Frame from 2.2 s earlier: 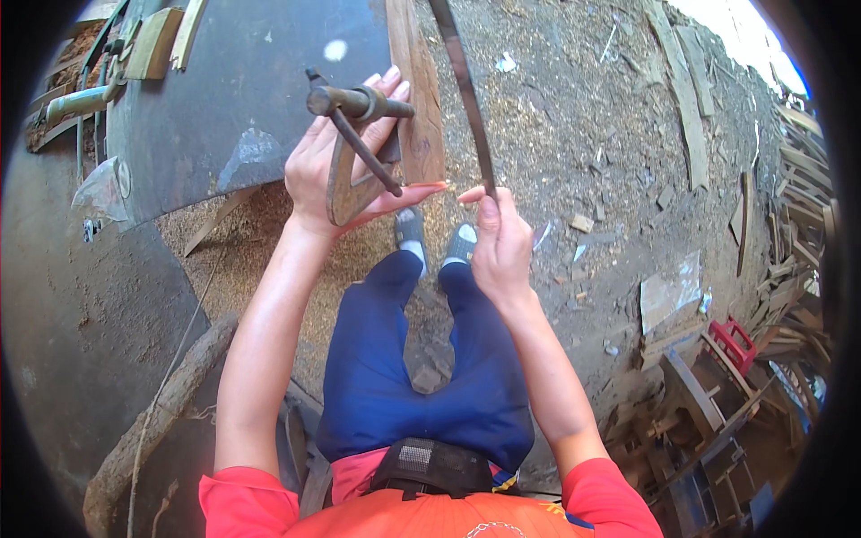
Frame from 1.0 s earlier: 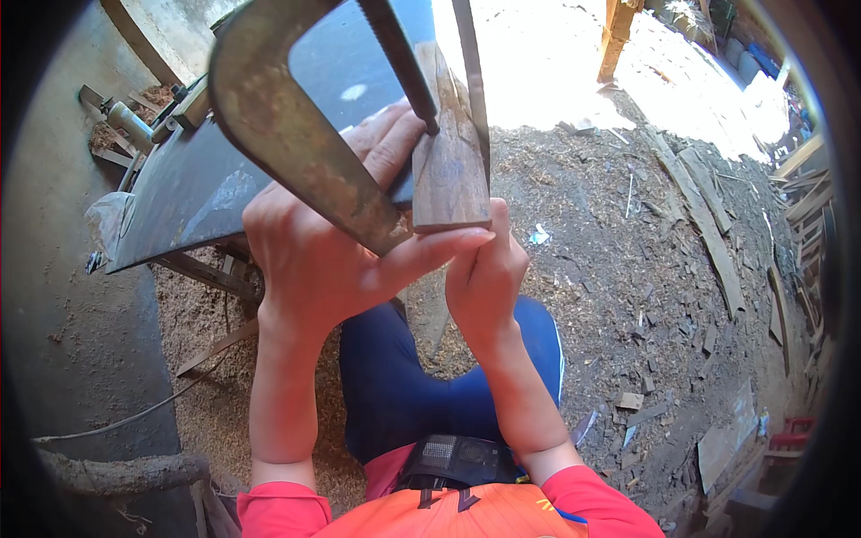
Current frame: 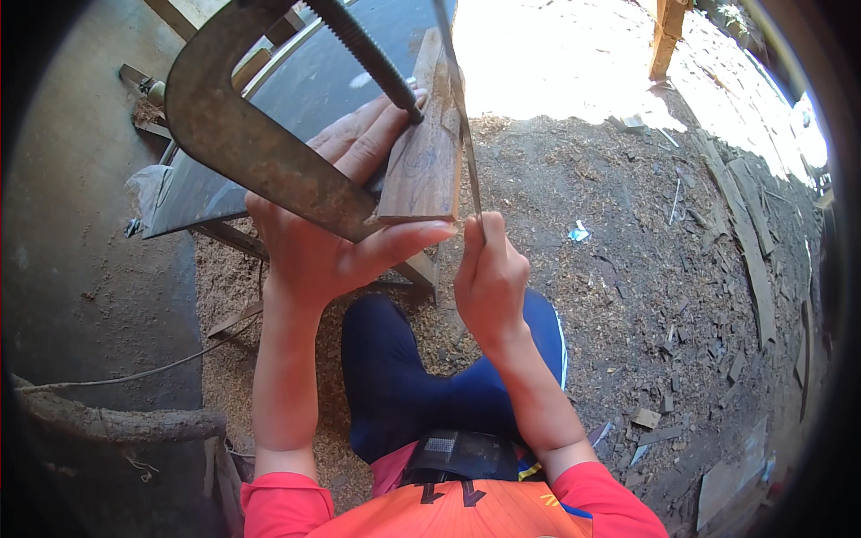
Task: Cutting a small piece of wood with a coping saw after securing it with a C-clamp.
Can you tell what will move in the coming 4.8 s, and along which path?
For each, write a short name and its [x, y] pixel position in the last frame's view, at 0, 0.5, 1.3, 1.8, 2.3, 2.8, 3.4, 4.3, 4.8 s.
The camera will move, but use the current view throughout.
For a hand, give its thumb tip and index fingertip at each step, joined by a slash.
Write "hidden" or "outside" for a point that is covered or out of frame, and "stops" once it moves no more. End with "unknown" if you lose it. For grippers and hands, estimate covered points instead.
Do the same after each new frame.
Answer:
thin metal hacksaw blade: [464, 114] [468, 94] [500, 82] [512, 87] [519, 81] [532, 83] [535, 61] [540, 56] [524, 67]
left hand: [464, 230]/[405, 103] [471, 237]/[411, 103] [481, 237]/[421, 102] [496, 234]/[436, 100] [497, 231]/[438, 96] [493, 218]/[427, 84] [503, 226]/[442, 89] stops
right hand: [468, 205]/[477, 209] [468, 196]/[477, 199] [479, 207]/[486, 216] [492, 205]/[499, 213] [494, 204]/[499, 203] [504, 218]/[504, 200] [512, 211]/[516, 189] [514, 222]/[521, 192] [516, 212]/[521, 188]

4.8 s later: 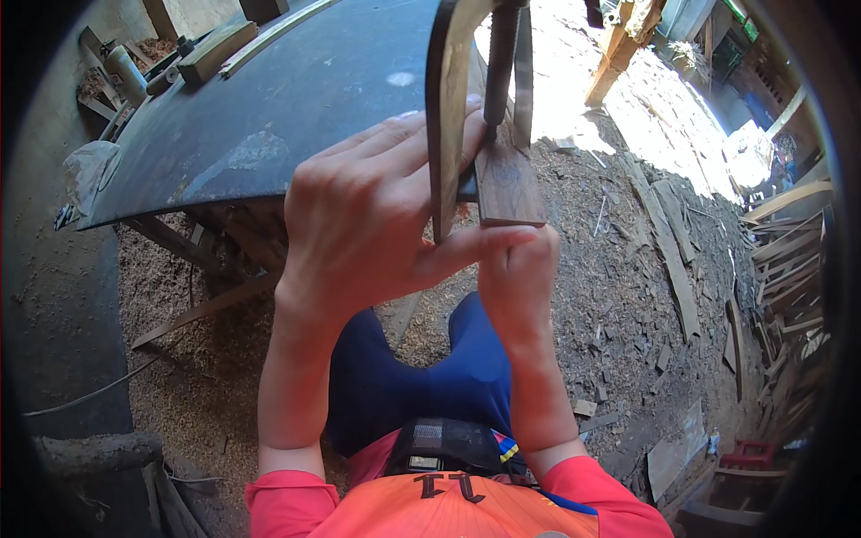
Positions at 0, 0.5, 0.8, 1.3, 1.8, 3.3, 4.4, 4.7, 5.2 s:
thin metal hacksaw blade: [523, 101] [523, 94] [529, 95] [532, 105] [507, 126] [445, 118] [470, 93] [484, 83] [488, 95]
left hand: [520, 236]/[487, 112] [525, 230]/[487, 109] [530, 235]/[493, 109] [533, 230]/[500, 110] [519, 222]/[477, 117] [483, 221]/[444, 108] [479, 202]/[449, 110] [484, 201]/[457, 110] [488, 201]/[471, 112]
right hand: [499, 222]/[502, 202] [496, 210]/[496, 197] [512, 229]/[513, 220] [523, 237]/[523, 234] [486, 267]/[488, 271] [482, 248]/[448, 275] [480, 204]/[459, 224] [481, 186]/[458, 203] [480, 194]/[455, 207]

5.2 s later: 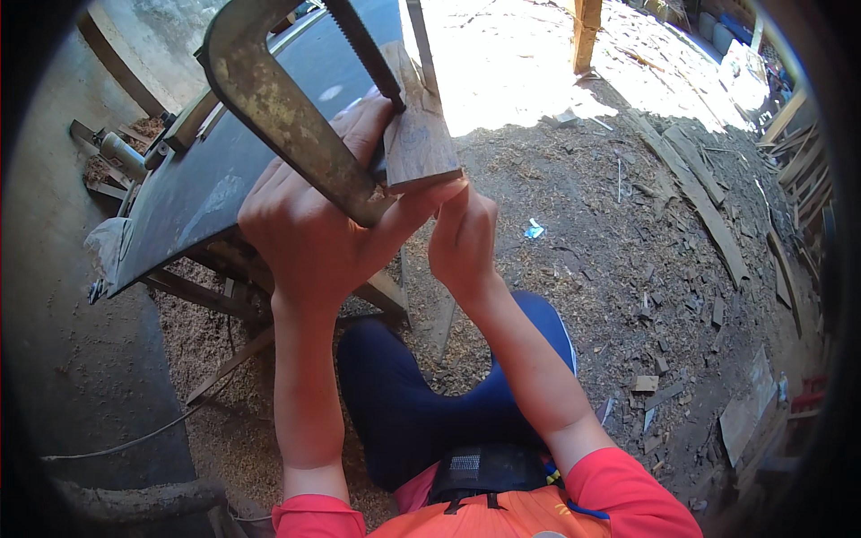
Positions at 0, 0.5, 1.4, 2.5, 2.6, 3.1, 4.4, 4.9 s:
thin metal hacksaw blade: [429, 81] [423, 79] [423, 70] [495, 60] [494, 62] [472, 61] [459, 66] [467, 65]
left hand: [442, 180]/[393, 100] [442, 187]/[385, 102] [454, 195]/[384, 100] [488, 195]/[412, 99] [490, 195]/[414, 99] [488, 186]/[394, 114] [485, 182]/[399, 108] [480, 186]/[407, 94]
right hand: [449, 179]/[436, 201] [444, 183]/[433, 202] [444, 159]/[435, 182] [437, 151]/[423, 135] [436, 148]/[423, 132] [447, 173]/[439, 174] [463, 179]/[449, 181] [466, 189]/[453, 186]

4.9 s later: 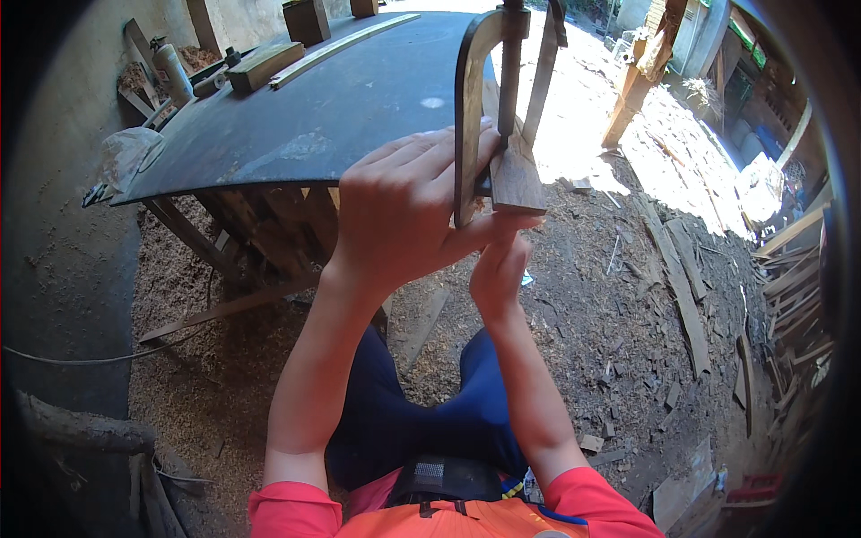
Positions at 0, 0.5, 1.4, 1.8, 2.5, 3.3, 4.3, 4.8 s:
thin metal hacksaw blade: [533, 118] [531, 118] [527, 129] [526, 119] [505, 115] [462, 126] [471, 129] [476, 118]
left hand: [531, 221]/[501, 130] [532, 223]/[493, 135] [527, 217]/[494, 133] [520, 220]/[497, 132] [511, 215]/[492, 129] [470, 224]/[450, 128] [474, 206]/[437, 111] [467, 218]/[441, 120]
right hand: [499, 220]/[483, 214] [509, 215]/[485, 219] [503, 229]/[486, 234] [505, 202]/[482, 198] [506, 218]/[481, 235] [484, 212]/[470, 233] [475, 195]/[454, 216] [477, 195]/[459, 218]

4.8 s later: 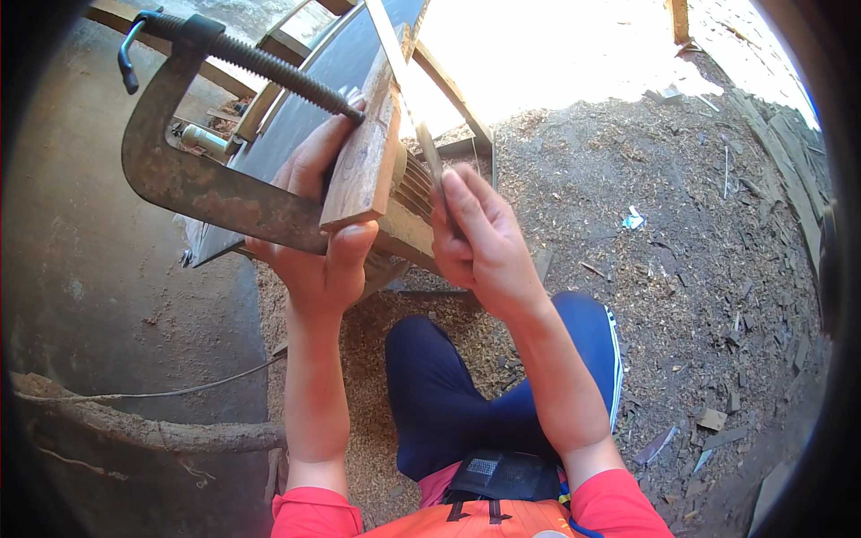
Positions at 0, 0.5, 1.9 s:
thin metal hacksaw blade: [405, 83] [403, 72] [442, 109]
left hand: [389, 229]/[346, 117] [392, 222]/[348, 119] [422, 219]/[361, 113]
right hand: [453, 171]/[441, 207] [449, 152]/[438, 193] [487, 175]/[473, 217]

